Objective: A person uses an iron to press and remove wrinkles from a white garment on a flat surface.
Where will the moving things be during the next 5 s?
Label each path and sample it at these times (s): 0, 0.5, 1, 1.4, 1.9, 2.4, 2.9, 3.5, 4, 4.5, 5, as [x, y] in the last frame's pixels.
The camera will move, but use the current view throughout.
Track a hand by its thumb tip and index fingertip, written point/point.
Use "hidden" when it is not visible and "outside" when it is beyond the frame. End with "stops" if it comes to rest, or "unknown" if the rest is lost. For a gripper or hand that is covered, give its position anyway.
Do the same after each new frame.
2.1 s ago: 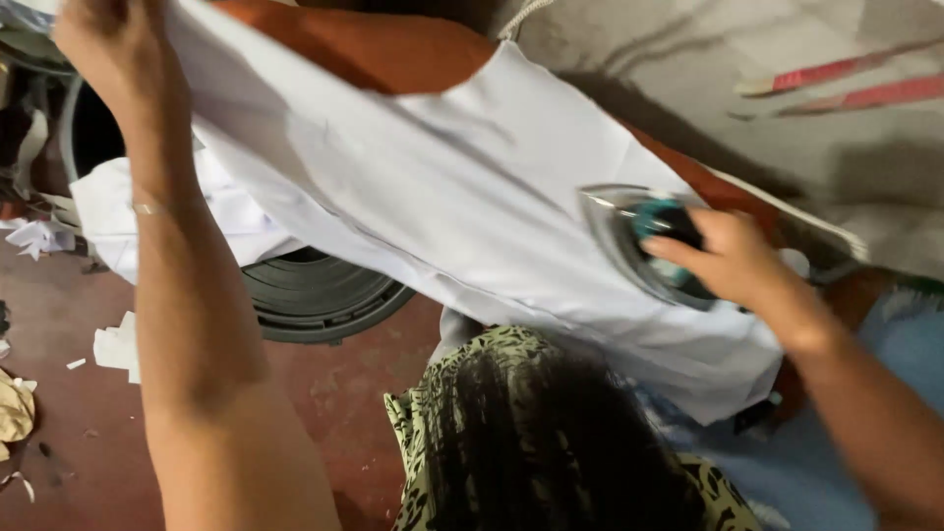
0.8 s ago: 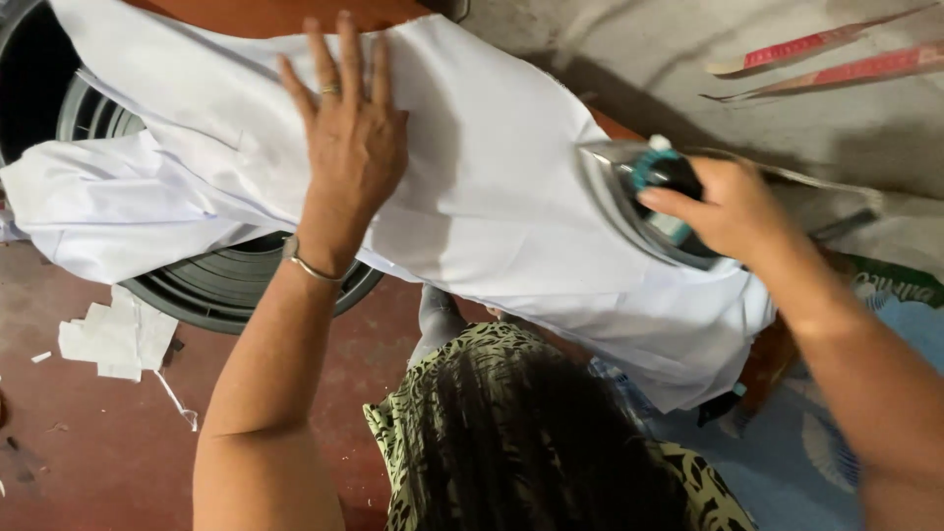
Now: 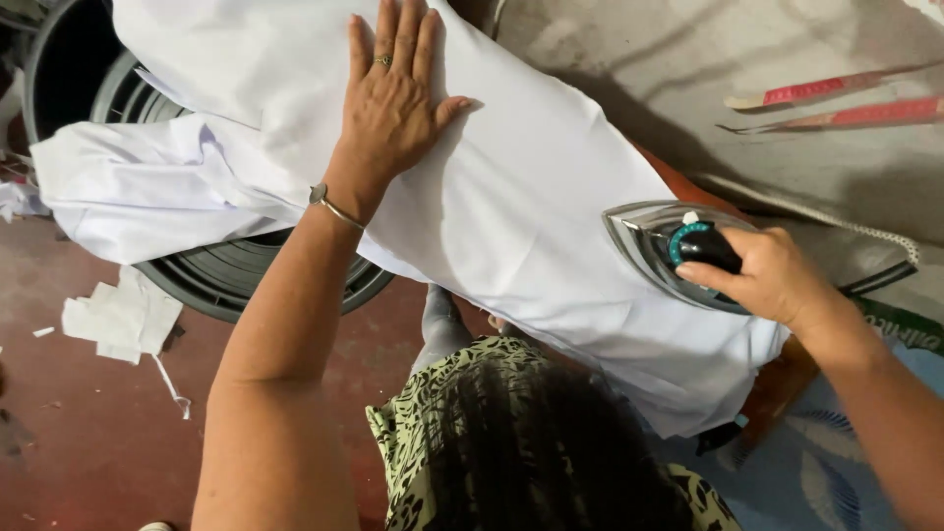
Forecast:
black and teal clothes iron: [690, 257] [490, 189] [747, 312] [620, 273] [599, 261] [622, 281] [651, 286] [647, 279] [588, 221] [682, 273] [677, 301]
right hand: [684, 270]/[710, 255] [449, 225]/[501, 202] [741, 326]/[762, 327] [589, 286]/[610, 274] [572, 273]/[578, 256] [592, 304]/[620, 293] [629, 297]/[658, 294] [617, 305]/[657, 291] [546, 231]/[572, 226] [659, 264]/[677, 273] [656, 315]/[678, 312]

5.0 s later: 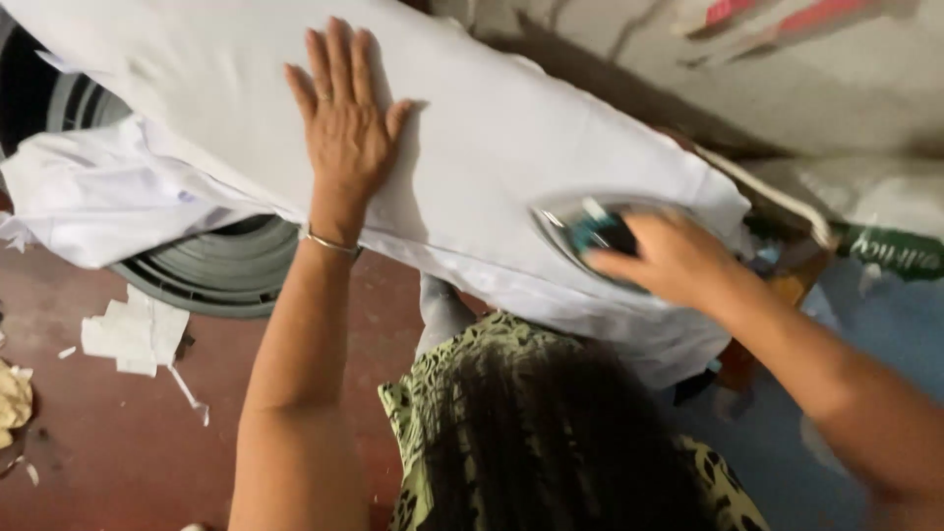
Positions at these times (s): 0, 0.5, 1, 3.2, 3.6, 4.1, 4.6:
black and teal clothes iron: [612, 239] [525, 201] [599, 134] [641, 308] [542, 249] [665, 307] [673, 297]
white garment: [398, 170] [398, 170] [398, 170] hidden [364, 159] [371, 153] [372, 152]
left hand: [413, 104]/[354, 35] [409, 94]/[355, 23] [410, 84]/[357, 15] unknown
right hand: [590, 255]/[618, 250] [486, 222]/[535, 210] [584, 89]/[606, 107] [632, 341]/[660, 333] [515, 272]/[546, 267] [652, 321]/[676, 323] [671, 309]/[676, 306]

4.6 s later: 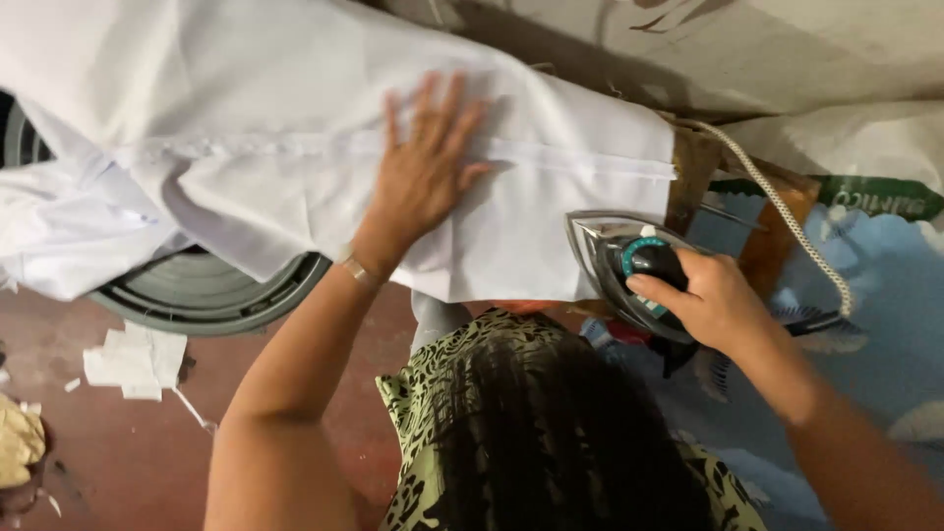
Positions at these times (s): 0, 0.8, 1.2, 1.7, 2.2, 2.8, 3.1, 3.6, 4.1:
black and teal clothes iron: [642, 271] [561, 253] [560, 211] [456, 225] [487, 269] [697, 282] [768, 240] [749, 230] [762, 236]
white garment: [332, 155] [334, 151] [334, 151] [334, 151] [334, 151] [326, 136] [330, 134] [341, 146] [344, 146]
left hand: [492, 166]/[478, 96] [300, 169]/[257, 114] [295, 172]/[250, 120] [302, 171]/[259, 118] [305, 168]/[264, 113] [233, 220]/[173, 186] [221, 217]/[283, 211] [231, 247]/[278, 220] [213, 259]/[215, 233]
right hand: [639, 283]/[648, 280] [523, 288]/[560, 280] [544, 224]/[581, 223] [430, 243]/[477, 243] [451, 321]/[496, 301] [680, 272]/[691, 274] [780, 198]/[782, 238] [795, 175]/[781, 205] [701, 269]/[721, 214]

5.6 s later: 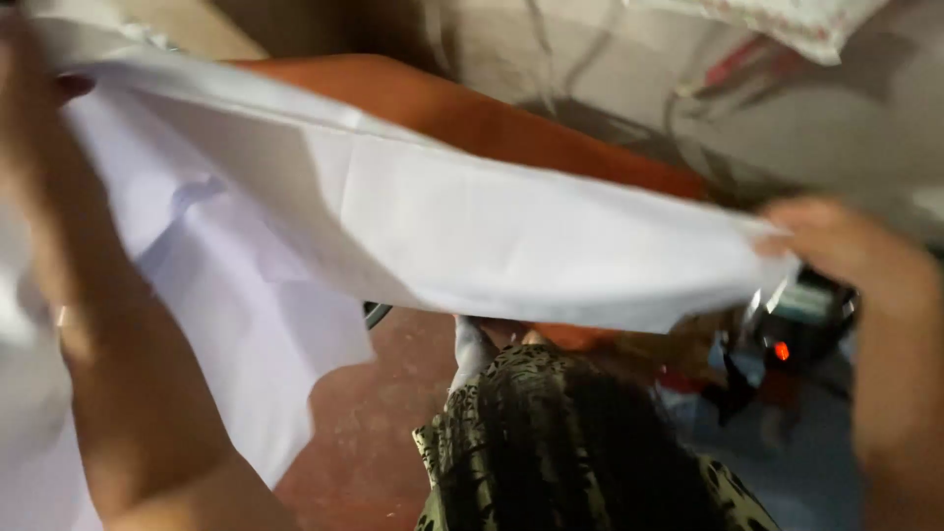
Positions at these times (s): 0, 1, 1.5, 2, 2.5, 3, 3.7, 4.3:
black and teal clothes iron: [804, 310] [804, 310] [804, 310] [804, 310] [804, 310] [834, 292] [654, 253] [626, 231]
white garment: [347, 229] [424, 182] [415, 178] [421, 173] [440, 169] [439, 186] [425, 191] [425, 191]
left hand: [25, 54]/[51, 41] [315, 234]/[312, 237] unknown
right hand: [752, 219]/[737, 223] [678, 309]/[683, 295] [705, 286]/[706, 279] [659, 326]/[674, 310] [813, 324]/[842, 311] [866, 286]/[856, 312] [649, 257]/[695, 275] [618, 241]/[675, 239]

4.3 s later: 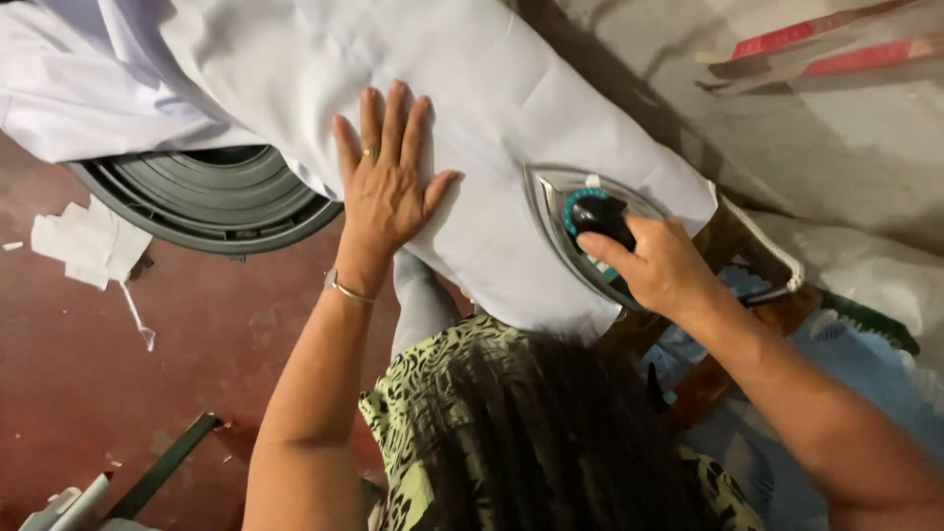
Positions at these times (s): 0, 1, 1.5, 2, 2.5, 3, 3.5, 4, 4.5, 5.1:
black and teal clothes iron: [597, 230] [711, 315] [600, 235] [614, 250] [628, 264] [700, 318] [610, 265] [621, 142] [571, 221] [433, 127]
left hand: [460, 175]/[421, 99] [460, 169]/[418, 93] [459, 165]/[428, 92] [453, 159]/[411, 84] [449, 162]/[408, 84] [449, 157]/[410, 78] [451, 161]/[414, 87] [457, 157]/[408, 76] [460, 153]/[411, 74] [366, 86]/[337, 11]
right hand: [585, 239]/[647, 253] [697, 334]/[745, 365] [591, 246]/[607, 261] [606, 259]/[650, 282] [619, 275]/[675, 293] [697, 324]/[747, 354] [628, 266]/[661, 289] [656, 164]/[657, 184] [574, 228]/[620, 261] [418, 109]/[483, 143]

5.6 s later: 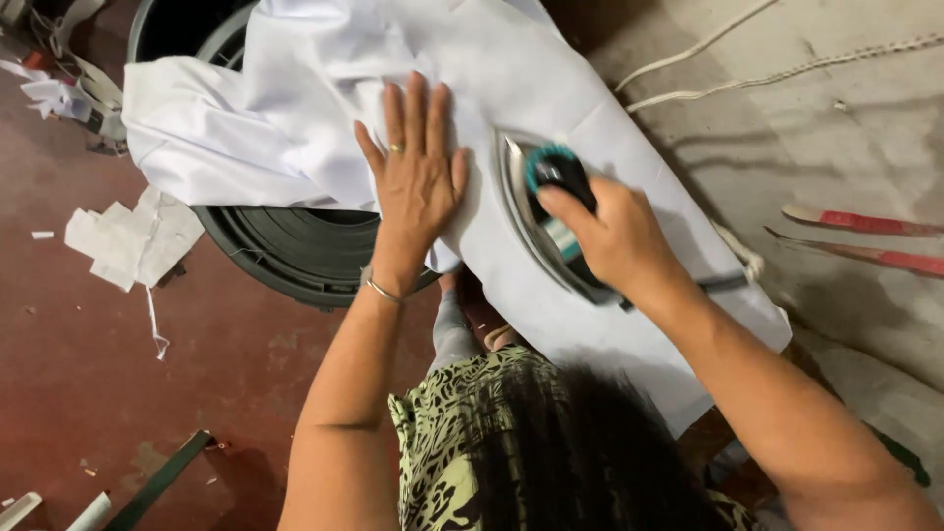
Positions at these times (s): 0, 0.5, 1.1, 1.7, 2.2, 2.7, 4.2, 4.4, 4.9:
black and teal clothes iron: [555, 214] [572, 226] [642, 269] [597, 240] [668, 312] [626, 272] [751, 390] [770, 398] [725, 368]
white garment: [465, 148] [457, 142] [472, 164] [461, 177] [480, 192] [489, 190] [550, 228] [550, 228] [512, 220]
left hand: [468, 144]/[440, 85] [458, 138]/[433, 79] [549, 156]/[519, 110] [375, 145]/[324, 115] [431, 150]/[372, 127] [439, 146]/[376, 120] [529, 192]/[472, 163] [628, 299]/[572, 239] [569, 300]/[514, 242]
right hand: [548, 190]/[566, 213] [570, 222]/[603, 249] [639, 267]/[644, 287] [590, 237]/[604, 246] [666, 322]/[662, 323] [617, 275]/[628, 278] [752, 395]/[781, 428] [777, 399]/[805, 442] [720, 372]/[748, 313]

